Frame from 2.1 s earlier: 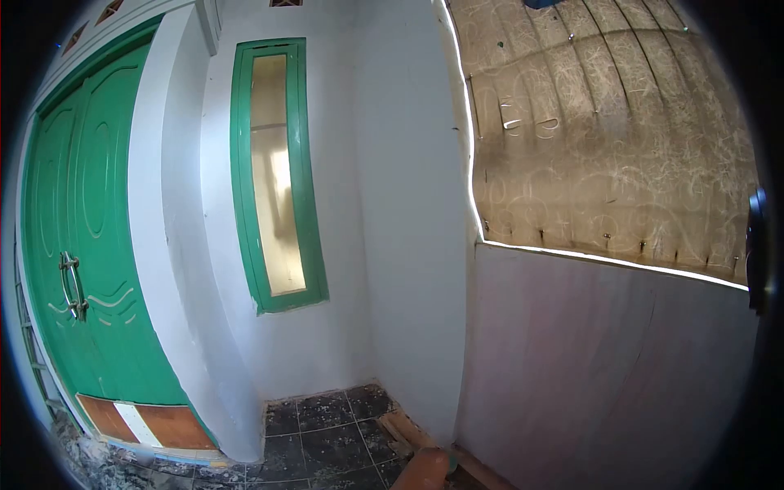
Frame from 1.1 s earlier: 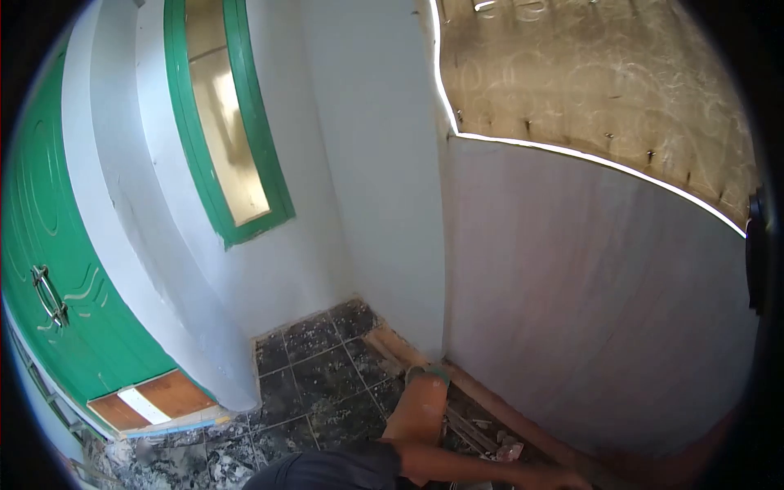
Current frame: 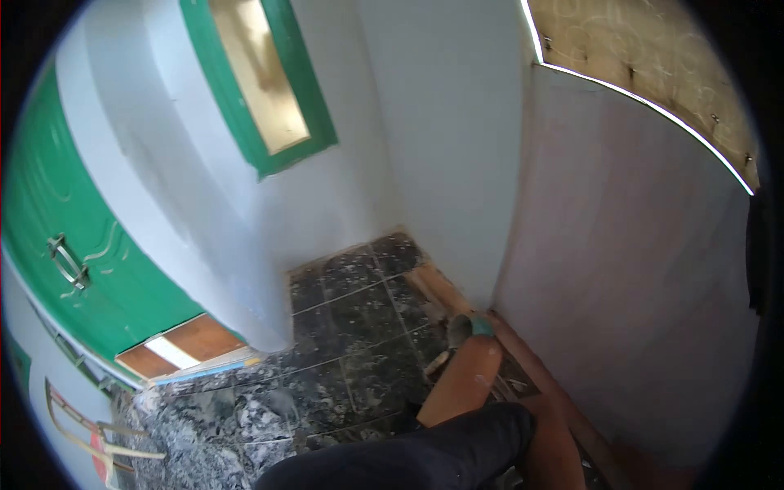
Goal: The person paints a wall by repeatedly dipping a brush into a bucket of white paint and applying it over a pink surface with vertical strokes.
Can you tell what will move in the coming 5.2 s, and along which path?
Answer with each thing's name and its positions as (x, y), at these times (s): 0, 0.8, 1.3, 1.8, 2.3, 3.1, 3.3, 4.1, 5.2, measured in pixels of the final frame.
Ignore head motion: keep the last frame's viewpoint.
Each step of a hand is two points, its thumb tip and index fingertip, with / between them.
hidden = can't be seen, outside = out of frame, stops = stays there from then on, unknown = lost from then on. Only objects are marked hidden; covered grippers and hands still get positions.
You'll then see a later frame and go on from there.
wide paintbrush: hidden (508, 470) (506, 471) (504, 471) (512, 467) (507, 473) (511, 468) (539, 454) (723, 216)
left hand: outside/(615, 484) (549, 420)/(558, 405) unknown
right hand: (507, 446)/(512, 440) (497, 487)/(504, 484) unknown

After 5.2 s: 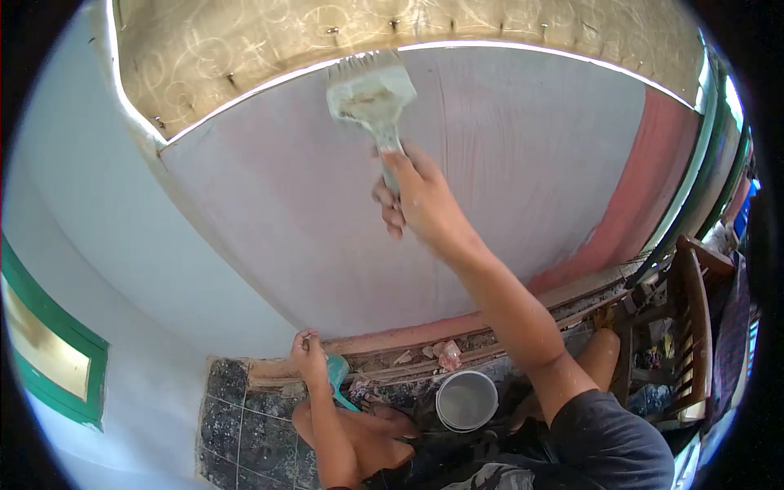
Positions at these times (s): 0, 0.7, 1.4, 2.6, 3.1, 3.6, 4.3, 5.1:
wide paintbrush: (375, 105) (408, 156) (437, 221) (459, 223) (481, 148) (449, 174) (419, 226) (428, 263)
right hand: (391, 153)/(381, 168) (419, 201)/(409, 211) (447, 250)/(437, 259) (471, 253)/(460, 267) (490, 195)/(478, 210) (460, 226)/(449, 244) (428, 269)/(419, 284) (426, 276)/(420, 283)

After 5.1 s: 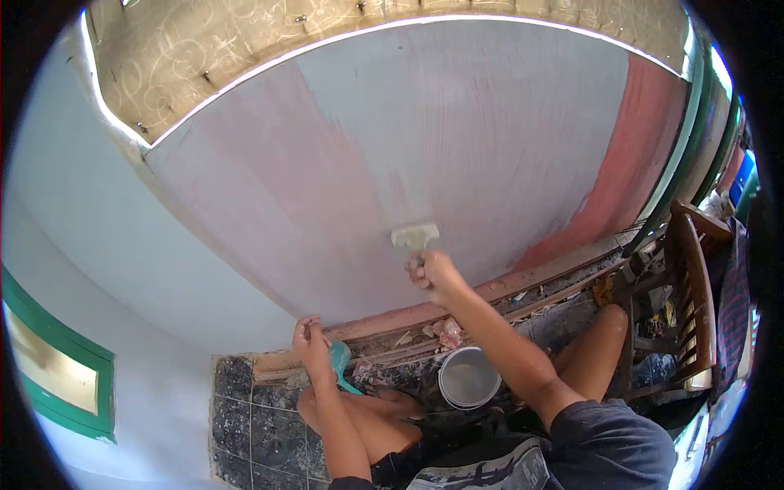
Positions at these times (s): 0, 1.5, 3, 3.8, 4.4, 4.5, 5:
wide paintbrush: (416, 239) (358, 185) (418, 320) (466, 366) (473, 369) stops
cigarette: (307, 331) (309, 330) (308, 336) (327, 321) (333, 318) (330, 318) (345, 336)
left hand: (314, 319)/(317, 318) (318, 320)/(320, 318) (316, 327)/(316, 323) (331, 318)/(332, 315) (339, 315)/(340, 311) stops
right hand: (414, 252)/(410, 259) (365, 229)/(360, 236) (443, 335)/(452, 328) (478, 365)/(479, 364) (487, 366)/(490, 364) (499, 364)/(501, 362) (490, 378)/(494, 376)

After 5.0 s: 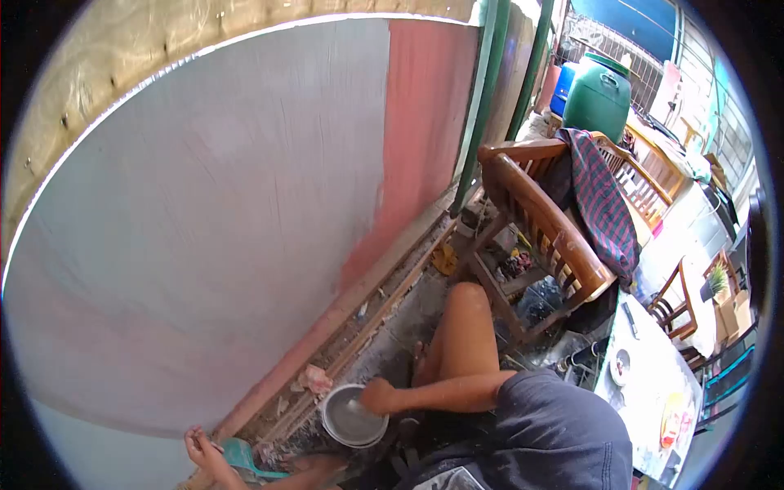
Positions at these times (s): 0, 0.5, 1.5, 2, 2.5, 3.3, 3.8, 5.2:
wide paintbrush: (355, 405) (343, 410) (357, 407) (361, 402) (371, 399) (376, 396) (379, 394) (88, 399)
cigarette: (214, 446) (218, 439) (197, 434) hidden hidden hidden hidden (349, 398)
left hand: (195, 431)/(196, 427) (203, 426)/(203, 423) (201, 431)/(200, 428) (196, 430)/(199, 428) (200, 428)/(201, 425) (204, 422)/(204, 420) (204, 425)/(206, 419) (108, 437)/(130, 436)
right hand: (372, 408)/(375, 404) (363, 408)/(365, 406) (371, 398)/(374, 392) (382, 386)/(384, 383) (392, 393)/(396, 386) (395, 390)/(397, 381) (397, 387)/(398, 378) (339, 411)/(333, 398)

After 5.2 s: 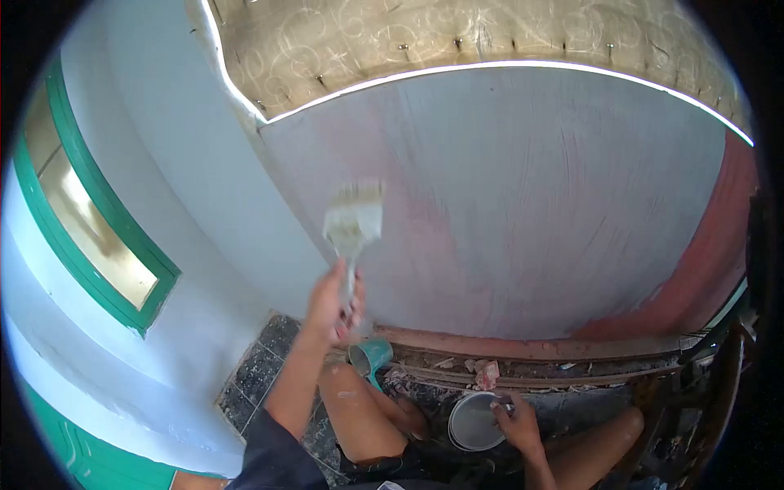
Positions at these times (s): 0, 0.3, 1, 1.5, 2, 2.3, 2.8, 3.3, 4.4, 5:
wide paintbrush: (353, 228) (354, 118) (352, 116) (365, 156) (400, 255) (367, 114) (415, 224) (417, 222) (354, 126) (328, 135)
cigarette: (507, 407) (494, 409) (495, 412) (495, 411) (494, 410) (490, 413) hidden hidden hidden hidden
left hand: (340, 259)/(358, 275) (340, 140)/(360, 162) (340, 142)/(357, 160) (355, 186)/(374, 204) (391, 266)/(401, 282) (357, 147)/(376, 168) (399, 243)/(413, 263) (405, 240)/(416, 262) (344, 162)/(364, 188) (319, 168)/(336, 188)
right hand: (493, 407)/(498, 396) (488, 412)/(492, 403) (489, 413)/(494, 404) (488, 416)/(491, 405) (492, 415)/(495, 405) (487, 416)/(490, 406) (487, 422)/(491, 412) (483, 421)/(487, 412) (471, 423)/(474, 418) (469, 427)/(474, 420)

